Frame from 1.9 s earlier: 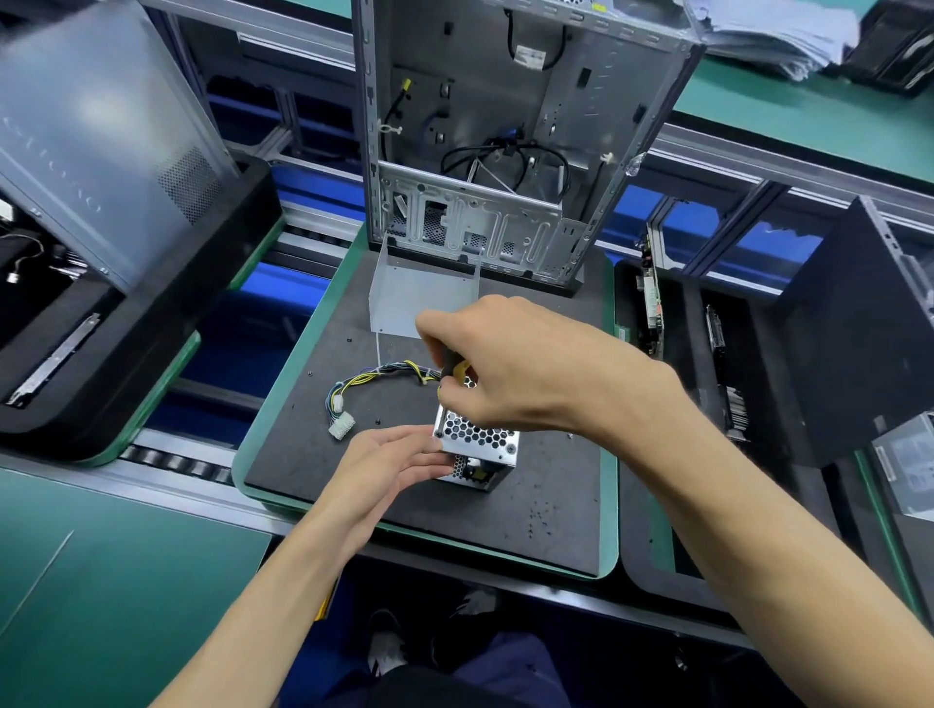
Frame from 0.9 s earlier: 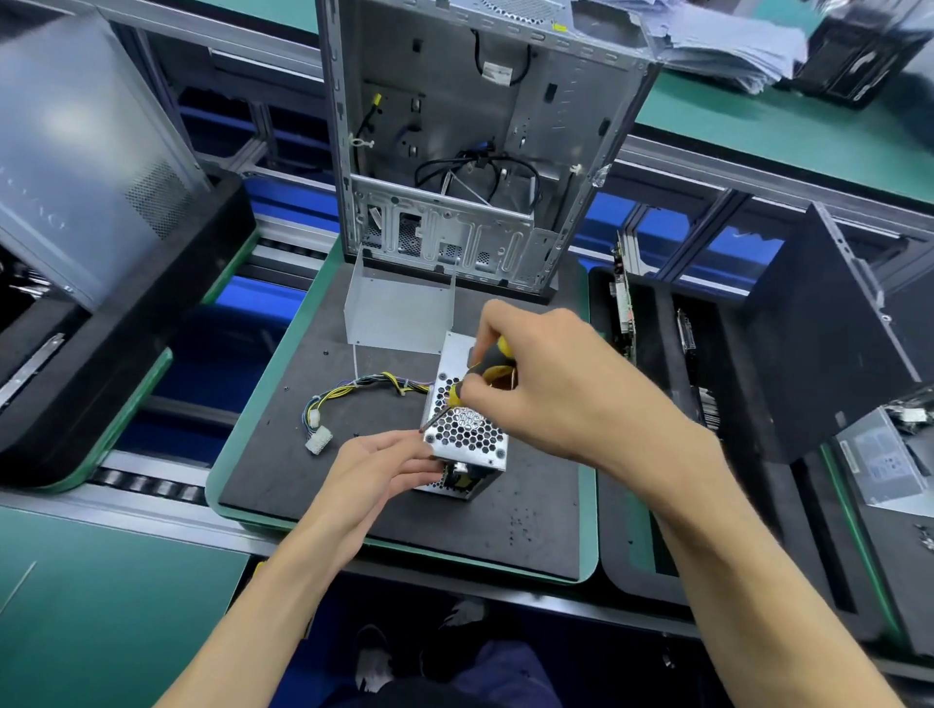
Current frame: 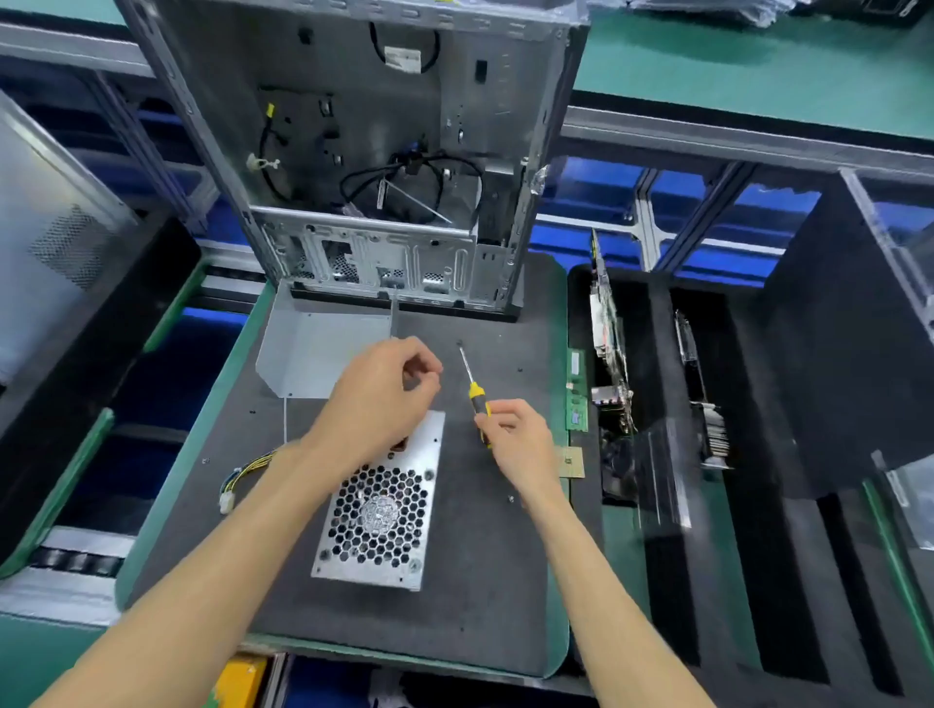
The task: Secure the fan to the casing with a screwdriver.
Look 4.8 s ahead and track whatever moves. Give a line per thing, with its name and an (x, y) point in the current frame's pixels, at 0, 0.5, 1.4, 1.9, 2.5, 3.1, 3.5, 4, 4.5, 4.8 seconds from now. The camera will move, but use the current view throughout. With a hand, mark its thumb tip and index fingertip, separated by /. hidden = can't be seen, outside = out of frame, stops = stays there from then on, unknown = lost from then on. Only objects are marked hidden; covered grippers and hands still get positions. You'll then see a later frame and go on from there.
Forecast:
power supply unit with fan and cables: (382, 499) (382, 499) (392, 512) (426, 528) (402, 516) (402, 512) stops
left hand: (429, 374)/(439, 376) (392, 351)/(410, 354) (268, 484)/(247, 443) (242, 413)/(243, 415) (238, 471)/(240, 467) (336, 426)/(355, 413) (330, 414)/(344, 423) (338, 425)/(361, 425) (331, 443)/(358, 430) (327, 469)/(350, 432)
right hand: (479, 416)/(482, 413) (473, 388)/(495, 387) (373, 485)/(449, 411) (458, 501)/(502, 446) (448, 489)/(462, 451) (366, 439)/(352, 414) (370, 450)/(368, 429) (327, 460)/(373, 425) (329, 479)/(366, 441) (331, 471)/(363, 447)

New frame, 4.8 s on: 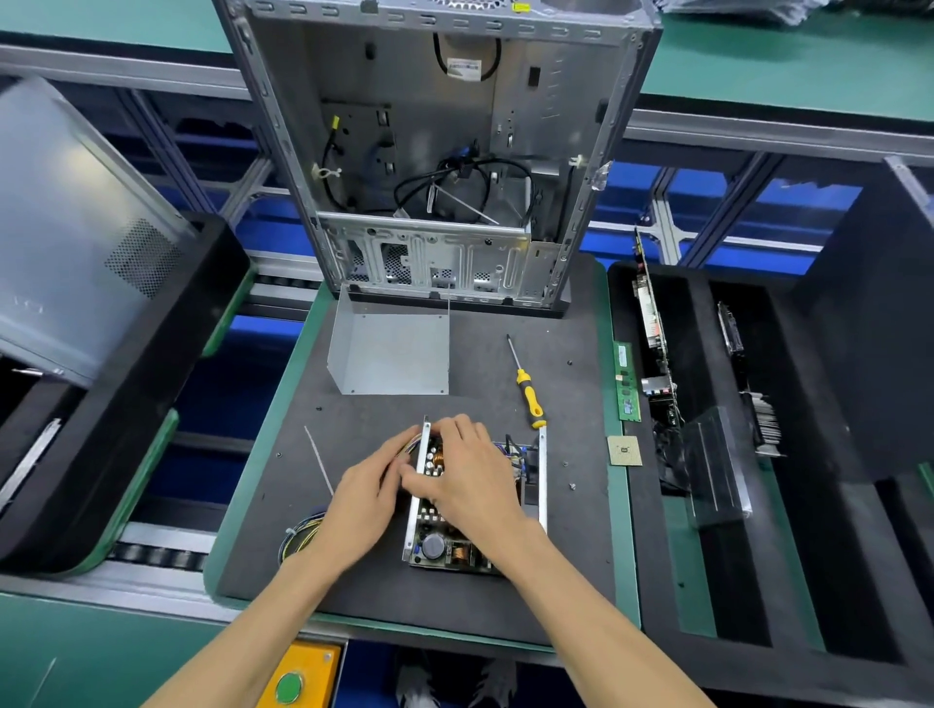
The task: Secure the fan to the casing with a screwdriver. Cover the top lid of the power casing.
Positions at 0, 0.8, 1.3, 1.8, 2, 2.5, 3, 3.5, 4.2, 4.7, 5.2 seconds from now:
power supply unit with fan and cables: (476, 499) (473, 507) (476, 518) stops
grey U-shaped metal lid: (390, 350) (390, 350) (394, 350) (404, 339) (421, 310) (492, 305) (467, 355) (497, 430) (476, 390) (485, 460) (483, 466)
left hand: (398, 459)/(418, 424) (377, 424)/(395, 418) (346, 357)/(331, 345) (339, 359)/(340, 347) (355, 367)/(344, 342) (377, 377)/(390, 329) (368, 372)/(381, 338) (367, 412)/(396, 370) (403, 405)/(418, 377) (411, 484)/(421, 478) (426, 478)/(459, 489)
right hand: (405, 460)/(431, 437) (407, 422)/(444, 393) (440, 350)/(463, 341) (463, 357)/(464, 349) (480, 358)/(487, 347) (541, 361)/(560, 368) (537, 384)/(520, 384) (582, 389)/(561, 383) (614, 351)/(556, 374) (542, 402)/(550, 442) (545, 410)/(550, 452)

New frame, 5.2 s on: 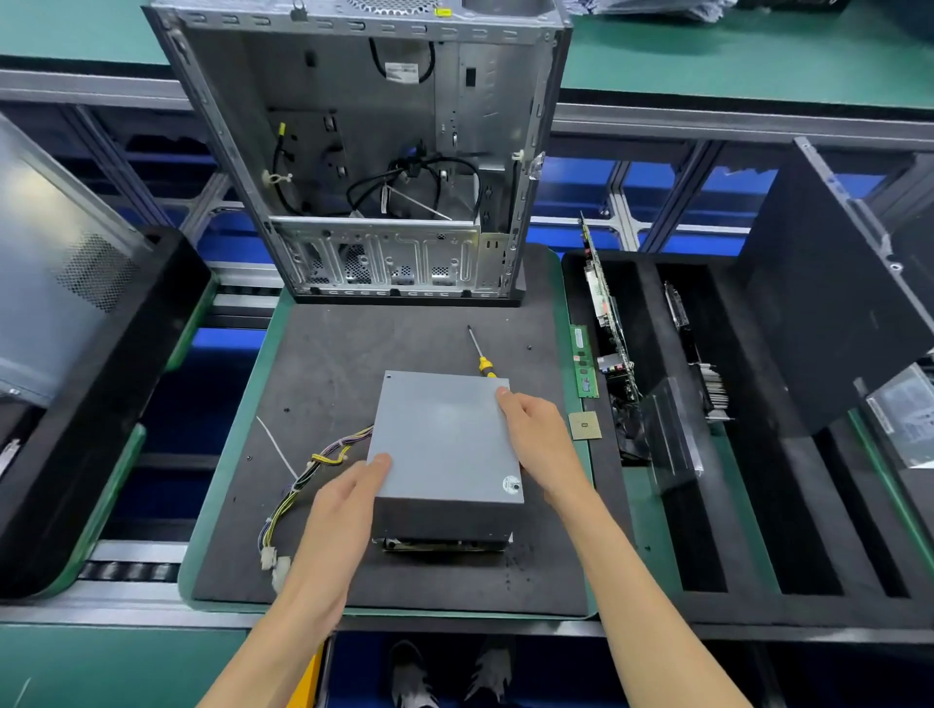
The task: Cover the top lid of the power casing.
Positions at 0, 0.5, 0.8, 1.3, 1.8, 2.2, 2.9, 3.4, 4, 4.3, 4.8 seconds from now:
power supply unit with fan and cables: (444, 545) (444, 545) (444, 545) (505, 508) (435, 407) (423, 435) (425, 438) (427, 445) stops
grey U-shaped metal lid: (445, 445) (441, 467) (429, 471) (431, 474) (417, 433) (415, 457) (420, 460) (425, 472) stops
left hand: (388, 458)/(419, 464) (377, 492)/(374, 478) (367, 494)/(358, 471) (405, 448)/(411, 460) (377, 424)/(383, 418) (377, 490)/(375, 453) (384, 487)/(369, 497) (355, 478)/(377, 496) (368, 481)/(377, 513) (341, 448)/(348, 437) (407, 438)/(405, 408)
right hand: (501, 389)/(508, 428) (498, 408)/(521, 450) (480, 410)/(513, 426) (485, 408)/(518, 461) (465, 404)/(485, 384) (462, 457)/(488, 400) (423, 507)/(498, 395) (473, 465)/(506, 403) (467, 462)/(491, 403) (462, 439)/(492, 380) (445, 433)/(466, 383)

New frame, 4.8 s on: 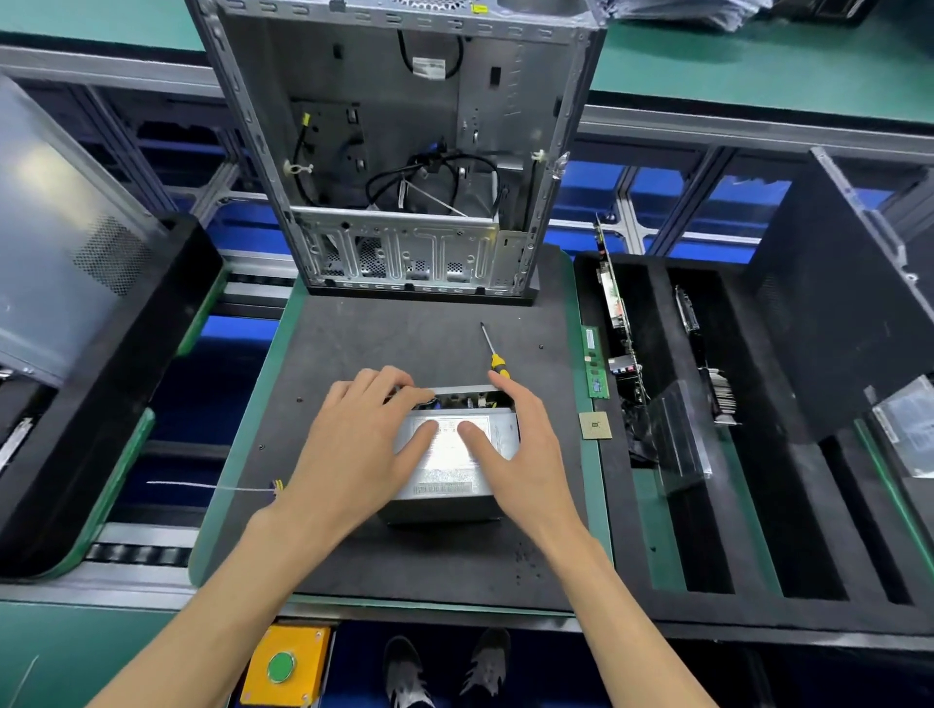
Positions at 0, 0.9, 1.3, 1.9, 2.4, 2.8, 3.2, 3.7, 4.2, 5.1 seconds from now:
left hand: (426, 428)/(424, 399) (432, 420)/(407, 413) (439, 410)/(402, 413) (411, 430)/(410, 415) (414, 420)/(410, 415) (410, 413)/(409, 412) (410, 412)/(408, 411) (412, 407)/(408, 412) (412, 406)/(413, 416) (484, 519)/(459, 420)
right hand: (464, 425)/(487, 375) (464, 418)/(497, 375) (467, 416)/(491, 376) (474, 424)/(496, 373) (483, 419)/(492, 376) (482, 413)/(487, 381) (481, 415)/(491, 374) (482, 427)/(493, 370) (531, 405)/(501, 377) (535, 399)/(498, 377)

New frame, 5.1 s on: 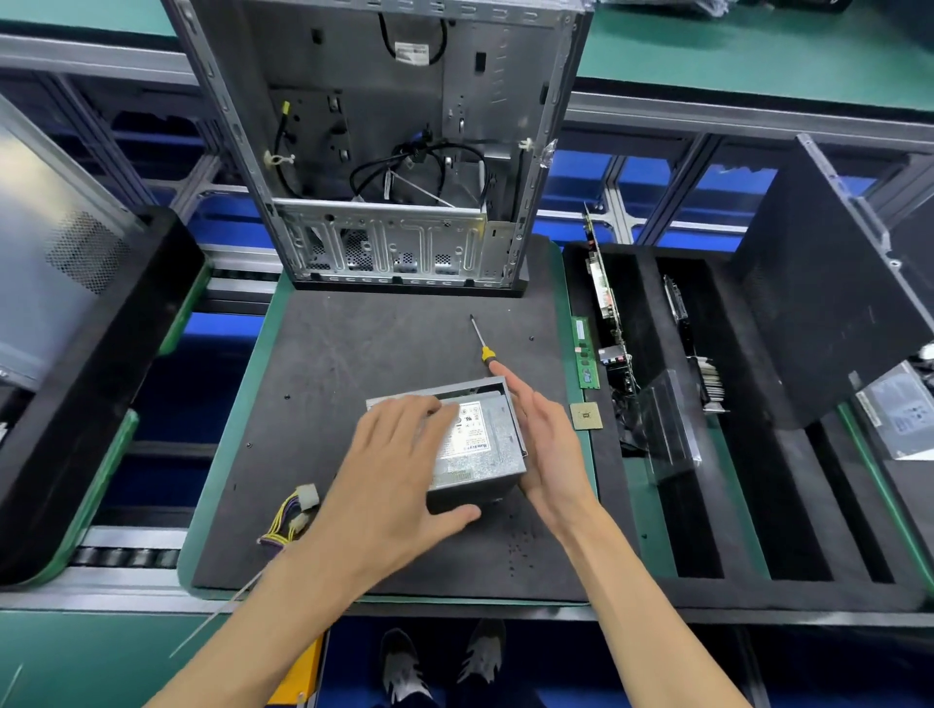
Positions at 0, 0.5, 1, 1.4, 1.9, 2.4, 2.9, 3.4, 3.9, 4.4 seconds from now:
left hand: (477, 513)/(450, 414) (498, 498)/(461, 409) (504, 489)/(466, 404) (505, 488)/(464, 372) (500, 477)/(471, 377) (382, 440)/(390, 411) (383, 430)/(387, 403) (410, 507)/(388, 405) (410, 497)/(389, 397) (409, 496)/(389, 400)
right hand: (526, 391)/(489, 370) (535, 401)/(493, 375) (511, 398)/(484, 378) (487, 413)/(491, 372) (493, 409)/(496, 379) (490, 418)/(495, 375) (509, 405)/(493, 385) (520, 405)/(494, 383) (493, 403)/(496, 375) (451, 459)/(491, 381)

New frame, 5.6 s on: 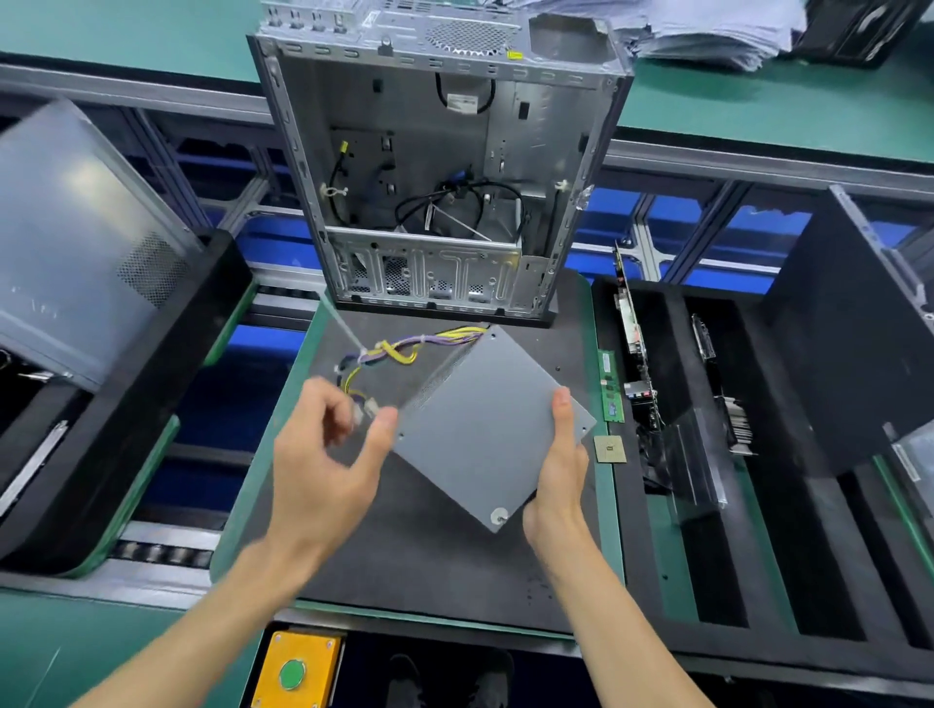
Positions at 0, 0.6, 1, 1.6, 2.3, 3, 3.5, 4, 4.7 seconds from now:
power supply unit with fan and cables: (482, 423) (456, 413) (414, 406) (433, 481) (411, 477) stops
grey U-shaped metal lid: (492, 429) (466, 430) (411, 408) (435, 486) (410, 481) (400, 486) (403, 482) stops
left hand: (390, 412)/(352, 428) (463, 458)/(396, 393) (412, 484)/(374, 357) (416, 536)/(430, 420) (403, 488)/(364, 396) (356, 451)/(365, 475) (359, 440)/(354, 439) (348, 436)/(359, 419) (349, 432)/(338, 405)
right hand: (555, 392)/(531, 407) (537, 417)/(477, 410) (530, 410)/(508, 409) (506, 475)/(490, 483) (504, 454)/(535, 483) (439, 457)/(470, 414) (442, 449)/(447, 417) (443, 442)/(446, 419) (449, 439)/(444, 412)

